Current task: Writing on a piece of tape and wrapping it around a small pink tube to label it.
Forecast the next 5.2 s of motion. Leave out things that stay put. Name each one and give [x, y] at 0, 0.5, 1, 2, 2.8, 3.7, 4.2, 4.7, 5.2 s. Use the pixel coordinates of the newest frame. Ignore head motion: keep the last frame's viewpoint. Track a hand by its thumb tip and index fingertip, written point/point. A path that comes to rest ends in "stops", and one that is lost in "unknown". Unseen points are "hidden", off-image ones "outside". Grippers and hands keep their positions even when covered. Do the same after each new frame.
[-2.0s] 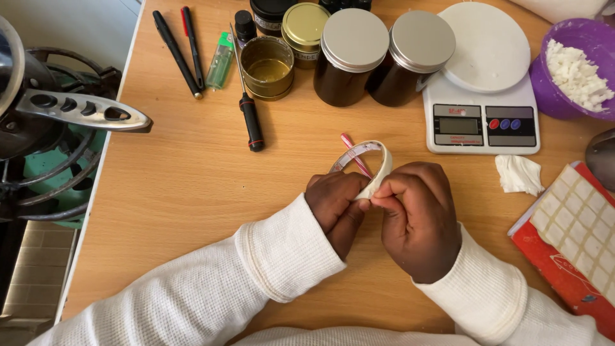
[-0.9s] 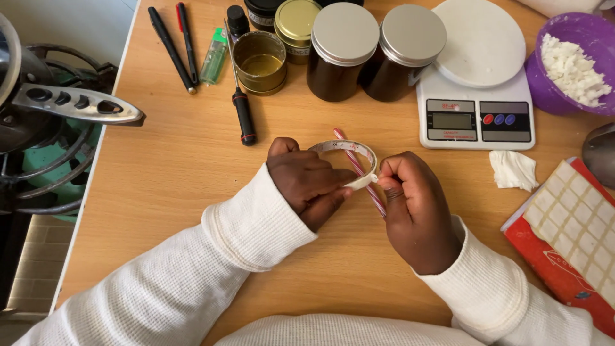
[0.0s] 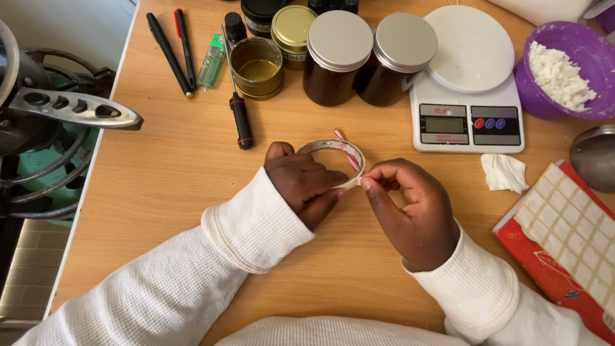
left hand: [342, 190]/[345, 186] [342, 190]/[345, 185] [334, 184]/[343, 177] [331, 195]/[338, 195] [346, 185]/[345, 184] [343, 188]/[334, 199] [345, 189]/[334, 198] [346, 191]/[340, 197] [333, 192]/[350, 184]
right hand: [367, 182]/[367, 179] [370, 193]/[369, 195] [376, 191]/[378, 191] [362, 199]/[360, 196] [358, 189]/[355, 186] [359, 196]/[357, 195] [358, 197]/[358, 196] [357, 197]/[357, 200] [365, 188]/[364, 185]

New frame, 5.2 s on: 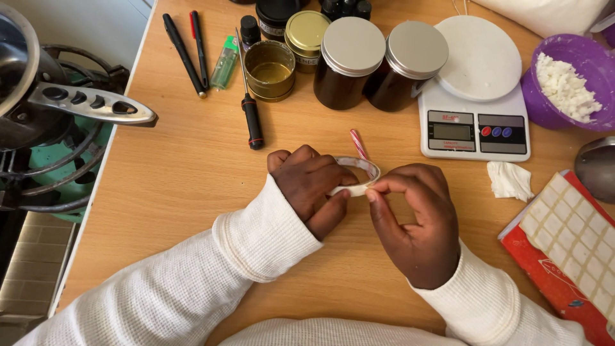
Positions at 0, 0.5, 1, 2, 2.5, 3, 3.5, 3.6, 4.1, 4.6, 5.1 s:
roll of white tape: [348, 176] [339, 158] [341, 163] [342, 160] [344, 168] [342, 181] [342, 179] [343, 179] [342, 181] [342, 183] [349, 166]
left hand: [343, 193]/[359, 186] [348, 184]/[355, 177] [346, 191]/[356, 189] [348, 194]/[358, 186] [358, 191]/[354, 188] [364, 197]/[357, 202] [348, 187]/[357, 196] [349, 189]/[355, 198] [348, 186]/[355, 198] [347, 185]/[352, 197] [342, 193]/[361, 180]
right hand: [374, 191]/[374, 188] [383, 187]/[376, 179] [369, 189]/[372, 184] [369, 190]/[369, 188] [365, 194]/[365, 195] [369, 205]/[370, 205] [365, 203]/[367, 198] [364, 204]/[367, 199] [365, 204]/[365, 201] [364, 206]/[363, 204] [373, 189]/[375, 186]

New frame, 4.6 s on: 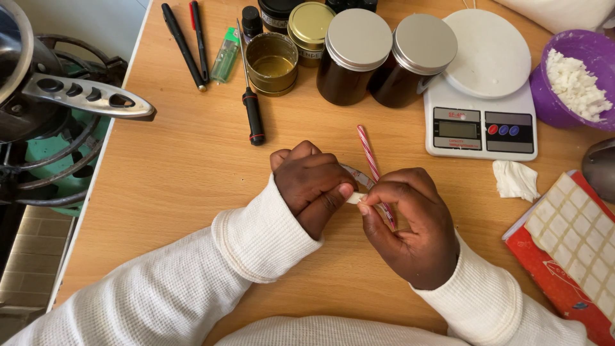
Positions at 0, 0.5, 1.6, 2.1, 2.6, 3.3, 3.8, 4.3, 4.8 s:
roll of white tape: [345, 183] [353, 165] [340, 151] [330, 147] [333, 149] [344, 169] [349, 184] [347, 188] [345, 189]
left hand: [350, 185]/[355, 196] [345, 192]/[364, 179] [345, 186]/[356, 174] [337, 184]/[352, 164] [338, 186]/[355, 170] [358, 191]/[359, 197] [366, 198]/[362, 206] [367, 200]/[360, 212] [364, 199]/[357, 213]
right hand: [368, 206]/[367, 204] [377, 188]/[379, 186] [373, 188]/[374, 188] [368, 195]/[371, 196] [381, 183]/[384, 171] [373, 194]/[371, 189] [373, 207]/[373, 204] [372, 209]/[371, 205] [371, 212]/[369, 205]

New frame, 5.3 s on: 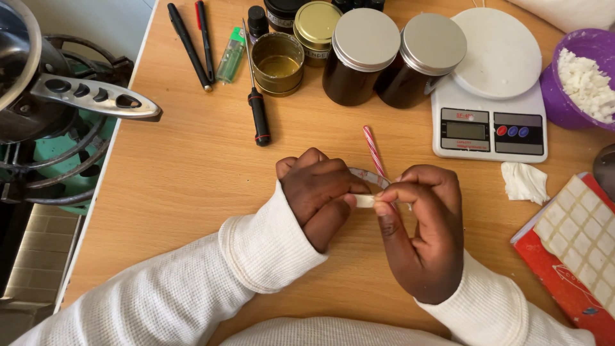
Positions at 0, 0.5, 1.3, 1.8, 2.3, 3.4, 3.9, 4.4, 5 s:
roll of white tape: [357, 186] [348, 156] [339, 158] [337, 163] [329, 163] [316, 171] [322, 172] [322, 174] [336, 171]
left hand: [351, 199]/[370, 201] [360, 195]/[369, 181] [355, 189]/[358, 181] [356, 195]/[353, 191] [353, 193]/[354, 159] [357, 189]/[356, 185] [342, 201]/[360, 195] [341, 194]/[355, 207] [354, 193]/[370, 157]
right hand: [385, 205]/[383, 195] [385, 193]/[385, 190] [392, 186]/[399, 176] [375, 191]/[375, 193] [379, 192]/[377, 193] [368, 195]/[368, 190] [367, 203]/[367, 203] [359, 207]/[356, 206] [383, 189]/[380, 185]

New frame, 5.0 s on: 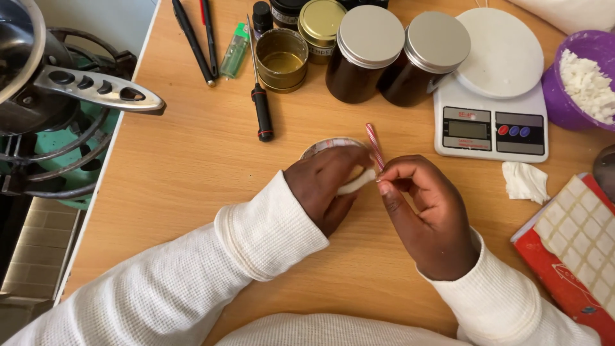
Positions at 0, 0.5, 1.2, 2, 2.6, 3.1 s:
roll of white tape: [338, 166] [348, 162] [352, 182] [333, 150] [336, 157] [337, 158]
pink and white striped tube: [379, 157] [379, 157] [379, 157] [379, 157] [374, 172] [382, 184]
small piece of white tape: hidden hidden [367, 192] [357, 212] [353, 234] [399, 182]
left hand: [355, 188]/[373, 152] [355, 182]/[348, 192] [362, 180]/[332, 203] [327, 140]/[327, 169] [331, 147]/[331, 174] [334, 149]/[332, 175]
right hand: [385, 185]/[381, 181] [384, 189]/[382, 181] [381, 200]/[380, 200] [364, 215]/[361, 212] [358, 225]/[354, 228] [411, 170]/[424, 175]

